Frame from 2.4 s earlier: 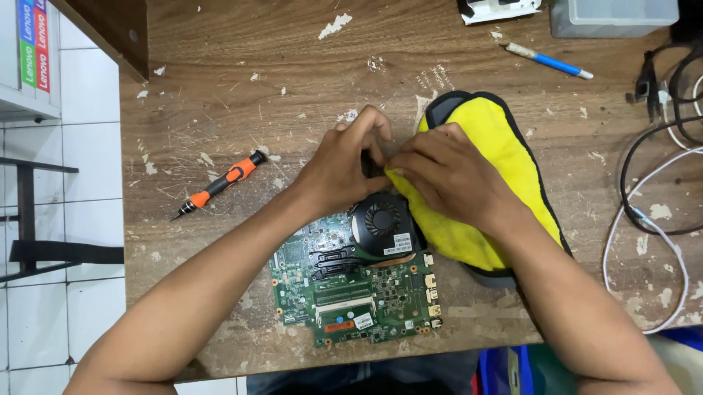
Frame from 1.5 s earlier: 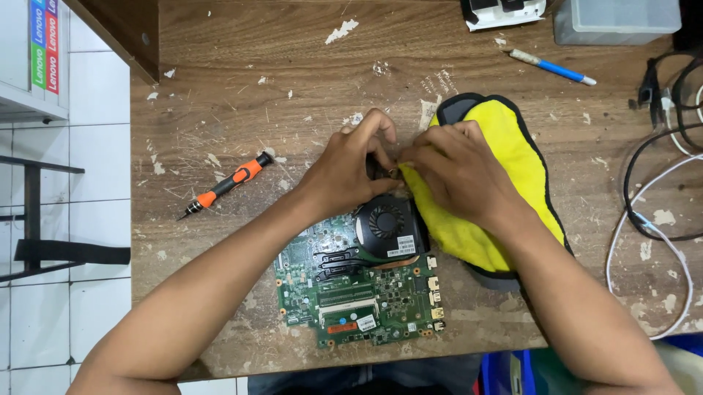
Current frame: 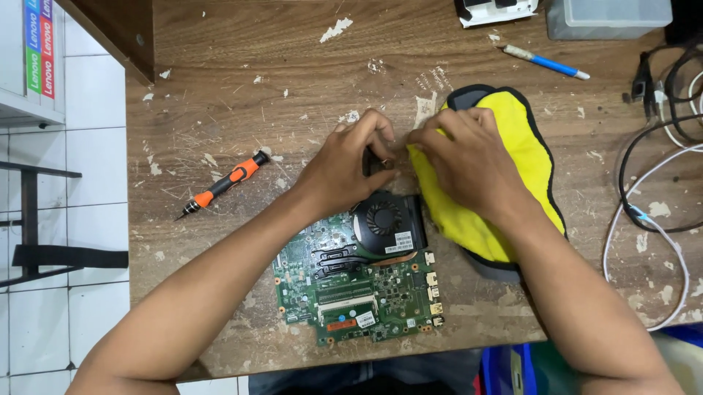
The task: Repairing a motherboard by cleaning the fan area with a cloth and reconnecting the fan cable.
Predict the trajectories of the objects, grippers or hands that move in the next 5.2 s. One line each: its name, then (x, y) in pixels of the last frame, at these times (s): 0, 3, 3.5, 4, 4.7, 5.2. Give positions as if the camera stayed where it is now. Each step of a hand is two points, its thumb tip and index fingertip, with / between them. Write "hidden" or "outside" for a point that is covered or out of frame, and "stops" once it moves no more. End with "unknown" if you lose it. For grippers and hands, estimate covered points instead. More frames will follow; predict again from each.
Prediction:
left hand: (396, 179)/(390, 144) (383, 167)/(376, 144) (389, 184)/(377, 141) (381, 176)/(375, 158) (371, 179)/(378, 175) (369, 176)/(369, 173)

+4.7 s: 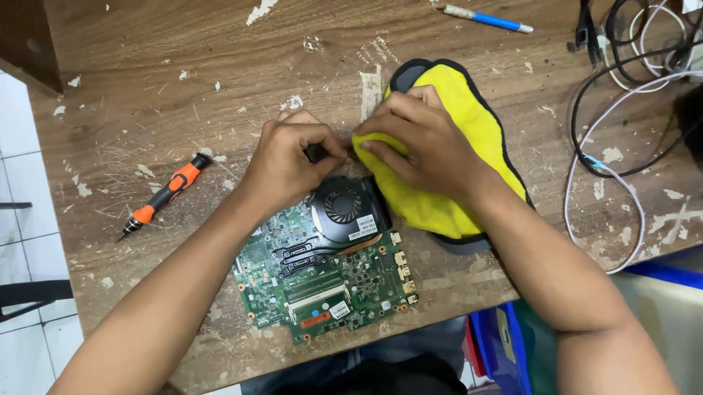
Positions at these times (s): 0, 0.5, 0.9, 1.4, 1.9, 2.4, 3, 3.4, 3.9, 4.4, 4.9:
yellow microfiber cloth: (453, 159) (451, 159) (452, 157) (453, 158) (475, 144) (466, 138) stops
green motherboard with cooling fan: (324, 261) (324, 261) (324, 261) (324, 261) (324, 261) (321, 256) (319, 252) (312, 252) (303, 257) stops
left hand: (338, 162)/(343, 157) (334, 159)/(333, 155) (348, 153)/(349, 144) (346, 153)/(350, 142) (339, 146)/(341, 111) (284, 165)/(289, 160) (330, 238)/(307, 204) (308, 207)/(306, 180) (329, 232)/(309, 183) (331, 234)/(310, 188) (330, 235)/(305, 188)
right hand: (363, 142)/(358, 136) (360, 145)/(355, 140) (369, 137)/(366, 130) (377, 131)/(377, 128) (390, 124)/(392, 122) (325, 194)/(312, 183) (352, 183)/(326, 178) (356, 180)/(327, 175) (326, 185)/(322, 191) (325, 188)/(333, 196) (322, 192)/(327, 197)

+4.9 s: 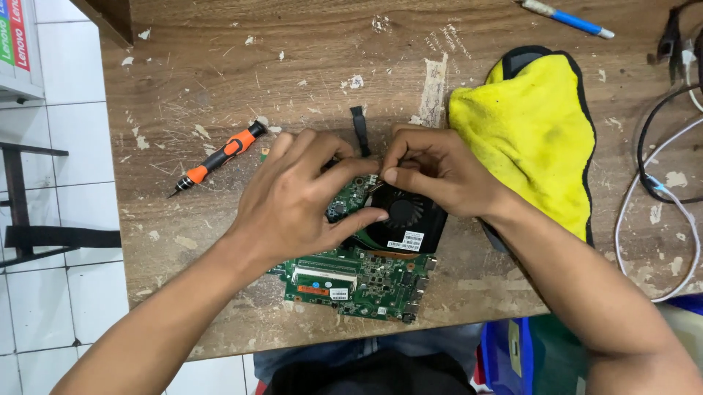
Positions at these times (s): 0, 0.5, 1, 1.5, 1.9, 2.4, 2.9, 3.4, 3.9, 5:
left hand: (386, 218)/(368, 167) (385, 218)/(370, 166) (385, 222)/(367, 162) (397, 239)/(364, 180) (394, 235)/(362, 179) (367, 186)/(363, 170) (359, 190)/(358, 178) (366, 190)/(360, 178) (365, 182)/(359, 178) (354, 185)/(347, 181)
right hand: (383, 173)/(386, 179) (380, 173)/(384, 179) (393, 170)/(392, 174) (403, 180)/(390, 194) (400, 182)/(388, 190) (382, 166)/(381, 172) (383, 166)/(382, 161) (382, 177)/(377, 168) (382, 185)/(373, 174) (407, 140)/(394, 115)

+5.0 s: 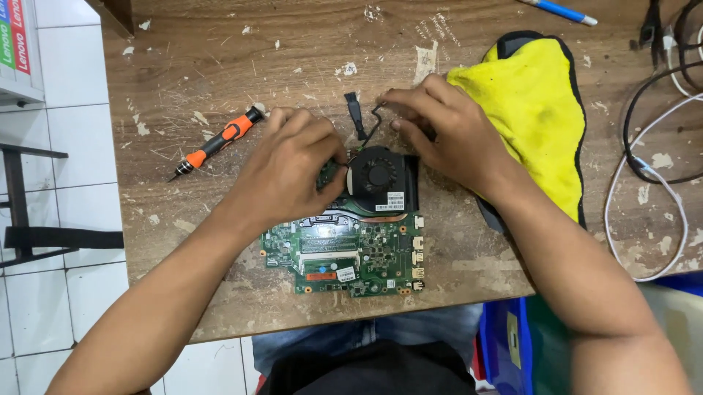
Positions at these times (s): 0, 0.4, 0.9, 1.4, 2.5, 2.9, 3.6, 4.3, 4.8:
green motherboard with cooling fan: (344, 217) (343, 220) (344, 222) (343, 223) (341, 223) (341, 224) (342, 222) (339, 223) (343, 234)
left hand: (347, 170)/(341, 166) (356, 166)/(344, 161) (358, 162)/(344, 159) (357, 171)/(348, 164) (357, 172)/(351, 170) (346, 173)/(345, 172) (344, 161)/(343, 165) (339, 167)/(353, 157) (354, 175)/(357, 157)
right hand: (398, 125)/(385, 100) (362, 167)/(358, 160) (363, 161)/(368, 163) (363, 161)/(366, 162) (367, 176)/(388, 170) (368, 175)/(390, 171) (368, 177)/(381, 170) (360, 184)/(361, 168) (361, 163)/(356, 160)

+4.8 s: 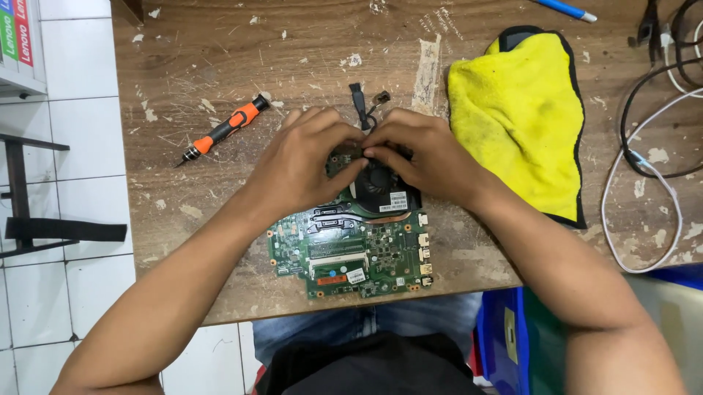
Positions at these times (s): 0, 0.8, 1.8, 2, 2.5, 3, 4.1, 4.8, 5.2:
green motherboard with cooling fan: (347, 222) (347, 221) (348, 220) (348, 219) (349, 220) (349, 219) (348, 209) stops
black tape strip: (359, 105) (361, 106) (385, 108) (382, 130) (382, 133) (387, 112) (387, 112) (392, 101) (385, 110)
left hand: (358, 164)/(361, 146) (357, 156)/(360, 150) (357, 157)/(358, 156) (358, 157)/(357, 155) (358, 159)/(356, 156) (357, 157)/(357, 155) (363, 148)/(360, 144) stops
right hand: (365, 152)/(361, 149) (372, 118)/(359, 104) (370, 122)/(370, 115) (368, 139)/(366, 130) (368, 137)/(364, 130) (375, 123)/(369, 117) (377, 121)/(370, 116) (384, 119)/(377, 116) (378, 125)/(371, 121)

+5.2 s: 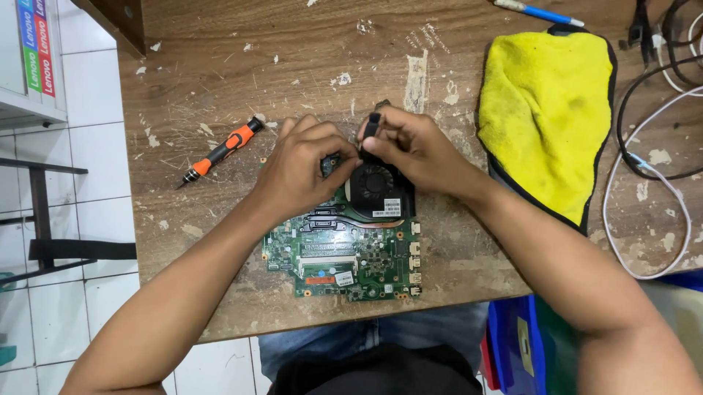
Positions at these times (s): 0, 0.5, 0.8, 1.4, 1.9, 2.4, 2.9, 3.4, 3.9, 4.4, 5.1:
black tape strip: (371, 127) (372, 126) (372, 127) (372, 136) (372, 131) (370, 127) (374, 128) (375, 127) (377, 141) (379, 129) (382, 125)
right hand: (365, 141)/(358, 138) (366, 138)/(356, 133) (361, 141)/(350, 135) (361, 143)/(355, 137) (362, 137)/(356, 133) (359, 139)/(356, 131) (366, 139)/(363, 132) (364, 137)/(365, 129) (365, 144)/(364, 137) (370, 134)/(368, 126) (370, 137)/(363, 128)

